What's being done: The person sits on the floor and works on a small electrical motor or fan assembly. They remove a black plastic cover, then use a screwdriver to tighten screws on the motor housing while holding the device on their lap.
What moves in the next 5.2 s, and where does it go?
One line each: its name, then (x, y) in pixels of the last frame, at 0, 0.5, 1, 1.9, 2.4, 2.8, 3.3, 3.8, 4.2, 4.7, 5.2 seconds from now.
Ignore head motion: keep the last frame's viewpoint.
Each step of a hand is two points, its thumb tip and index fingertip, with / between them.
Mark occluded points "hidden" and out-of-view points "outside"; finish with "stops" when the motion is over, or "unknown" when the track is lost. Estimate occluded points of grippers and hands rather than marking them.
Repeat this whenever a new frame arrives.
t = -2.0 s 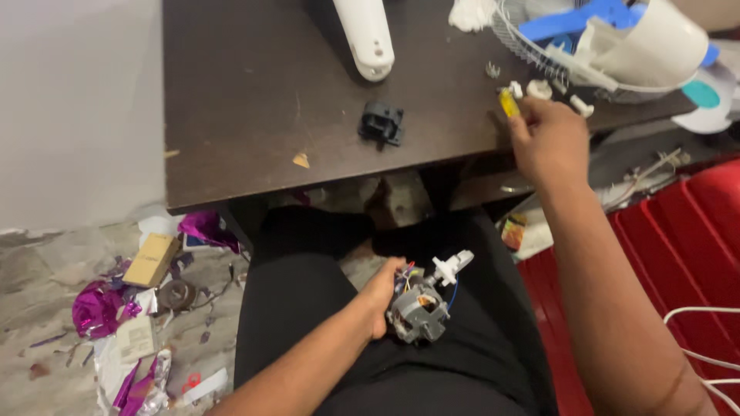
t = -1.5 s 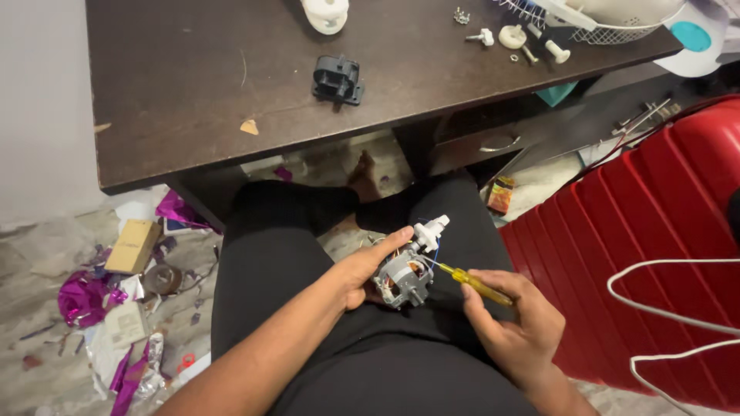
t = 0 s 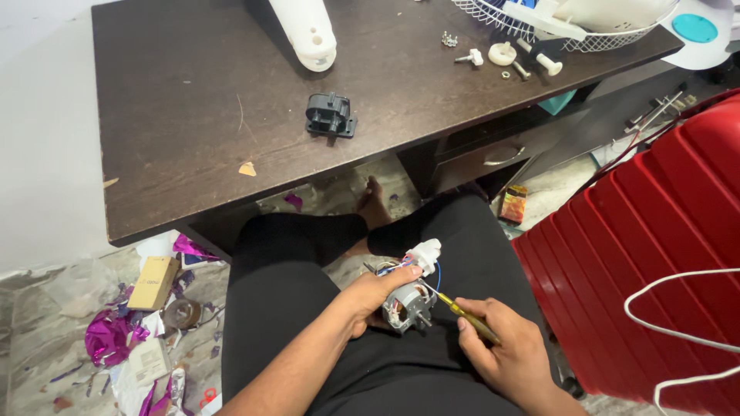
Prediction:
grey fan motor with wires and white bracket: (406, 303) (405, 301) (399, 304) (373, 271) (372, 274) (373, 271) (374, 275) (374, 272) (374, 276) (376, 271) (374, 279)
yellow-handled screwdriver: (460, 312) (460, 309) (457, 310) (430, 277) (429, 281) (430, 278) (427, 283) (430, 279) (430, 282) stops
left hand: (415, 272)/(417, 292) (416, 273)/(416, 287) (408, 270)/(411, 281) (378, 248)/(379, 248) (382, 252)/(377, 255) (380, 248)/(366, 245) (380, 250)/(365, 247) (381, 252)/(365, 248) (382, 254)/(367, 250) (381, 251)/(370, 252) (384, 255)/(381, 258)
right hand: (462, 325)/(463, 306) (461, 321)/(471, 311) (455, 317)/(461, 300) (434, 277)/(437, 266) (426, 285)/(441, 268) (442, 274)/(440, 281) (435, 279)/(436, 279) (432, 287)/(438, 275) (449, 278)/(444, 269) (434, 280)/(439, 270) (427, 288)/(441, 273)

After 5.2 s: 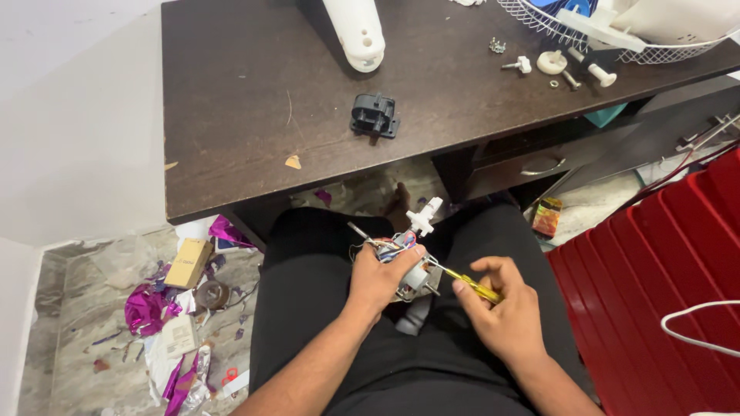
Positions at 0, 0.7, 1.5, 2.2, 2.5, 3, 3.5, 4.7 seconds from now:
left hand: (421, 248)/(416, 250) (418, 245)/(414, 250) (416, 245)/(410, 248) (425, 252)/(418, 255) (434, 250)/(426, 252) (430, 250)/(416, 245) (426, 248)/(413, 243) (425, 243)/(409, 235)
right hand: (461, 283)/(477, 271) (469, 280)/(475, 268) (466, 278)/(476, 267) (467, 279)/(470, 273) (469, 277)/(480, 265) (465, 285)/(476, 268) (467, 278)/(469, 270) (458, 270)/(447, 276)

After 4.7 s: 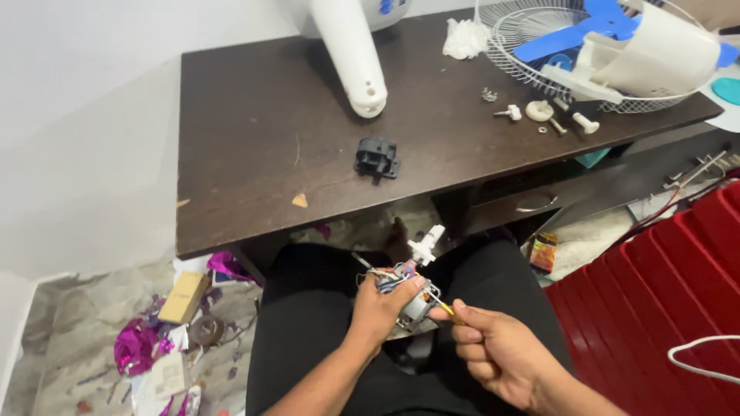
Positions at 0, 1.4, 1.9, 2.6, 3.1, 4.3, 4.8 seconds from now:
grey fan motor with wires and white bracket: (410, 300) (405, 300) (406, 301) (388, 291) (395, 295) (391, 293) (392, 302)
yellow-handled screwdriver: (450, 311) (446, 308) (444, 313) (423, 325) (427, 322) (430, 327) (425, 333)
left hand: (417, 279)/(401, 272) (412, 280)/(409, 286) (420, 290)/(410, 290) (385, 269)/(390, 277) (393, 270)/(396, 284) (394, 270)/(395, 279) (397, 276)/(395, 279)
right hand: (449, 306)/(439, 312) (454, 312)/(447, 311) (444, 315)/(434, 322) (419, 332)/(421, 315) (423, 326)/(421, 311) (428, 326)/(426, 323) (426, 341)/(422, 321)

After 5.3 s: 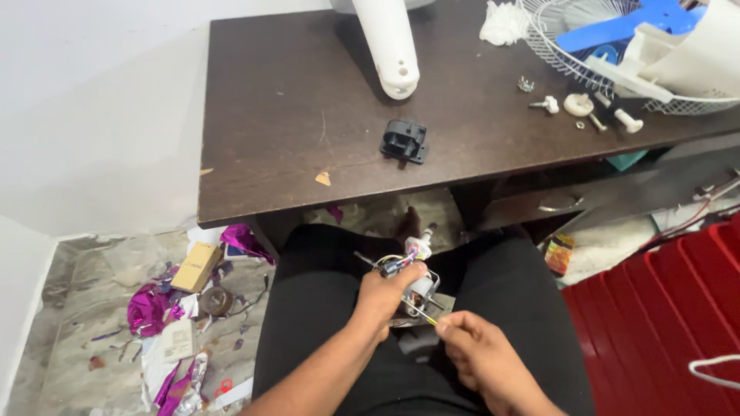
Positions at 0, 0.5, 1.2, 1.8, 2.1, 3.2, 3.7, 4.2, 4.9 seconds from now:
grey fan motor with wires and white bracket: (415, 289) (421, 295) (418, 290) (412, 289) (413, 288) (440, 336) (442, 350) (480, 293) (467, 294)
yellow-handled screwdriver: (439, 327) (442, 334) (435, 335) (436, 318) (437, 326) (542, 360) (493, 335) (487, 338) (480, 341)
left hand: (421, 267)/(418, 273) (428, 274)/(425, 277) (424, 273)/(419, 278) (417, 263)/(413, 267) (419, 268)/(415, 271) (459, 300)/(449, 333) (450, 264)/(439, 330) (474, 330)/(465, 298) (486, 354)/(433, 237)
right hand: (443, 329)/(440, 333) (449, 325)/(435, 340) (440, 327)/(430, 340) (437, 327)/(441, 325) (441, 326)/(438, 326) (508, 365)/(516, 344) (465, 395)/(466, 302) (524, 307)/(468, 297) (508, 296)/(463, 310)

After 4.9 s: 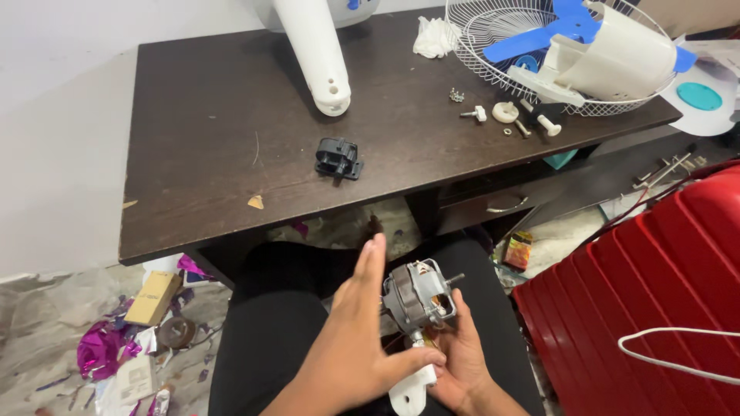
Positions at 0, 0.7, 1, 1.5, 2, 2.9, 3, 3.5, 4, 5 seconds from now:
grey fan motor with wires and white bracket: (417, 296) (387, 291) (393, 323) (397, 353) (403, 349) (401, 346) (403, 351) (404, 351) (406, 349) (409, 356)
yellow-handled screwdriver: (432, 342) (420, 342) (441, 349) (466, 370) (466, 383) (464, 385) (465, 387) (469, 395) (470, 389) (478, 380)
left hand: (429, 358)/(369, 245) (394, 326)/(384, 272) (388, 356)/(396, 303) (395, 389)/(407, 337) (399, 385)/(410, 334) (400, 386)/(412, 332) (402, 387)/(414, 329) (401, 387)/(413, 332) (404, 388)/(414, 333) (406, 395)/(415, 335)
right hand: (457, 294)/(414, 313) (428, 298)/(397, 326) (420, 364)/(433, 306) (466, 374)/(459, 358) (460, 393)/(463, 373) (463, 395)/(461, 375) (462, 396)/(463, 374) (465, 396)/(466, 376) (465, 394)/(469, 374) (484, 394)/(487, 378)

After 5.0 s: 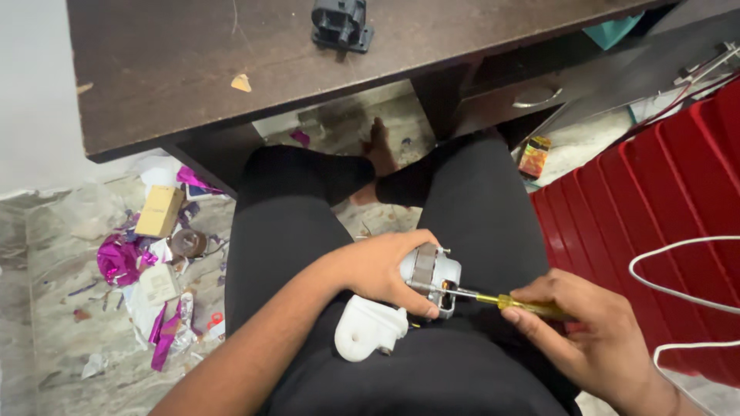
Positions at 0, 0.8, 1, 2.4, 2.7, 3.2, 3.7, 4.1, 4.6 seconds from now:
grey fan motor with wires and white bracket: (430, 278) (433, 277) (442, 284) (445, 281) stops
yellow-handled screwdriver: (509, 303) (510, 310) (508, 312) (519, 310) (497, 311) (513, 315) (519, 314) (499, 317) (513, 316)
left hand: (428, 317)/(437, 258) (434, 315)/(436, 258) (440, 323)/(445, 257) (448, 323)/(443, 256) (446, 321)/(440, 257) (453, 328)/(454, 251) (452, 327)/(452, 252) (452, 328)/(453, 252) (452, 334)/(458, 247)
right hand: (515, 317)/(519, 301) (514, 331)/(515, 310) (524, 308)/(526, 331) (519, 325)/(521, 310) (508, 303)/(512, 335) (516, 317)/(514, 313) (521, 332)/(518, 308) (517, 314)/(505, 334) (524, 332)/(519, 316)

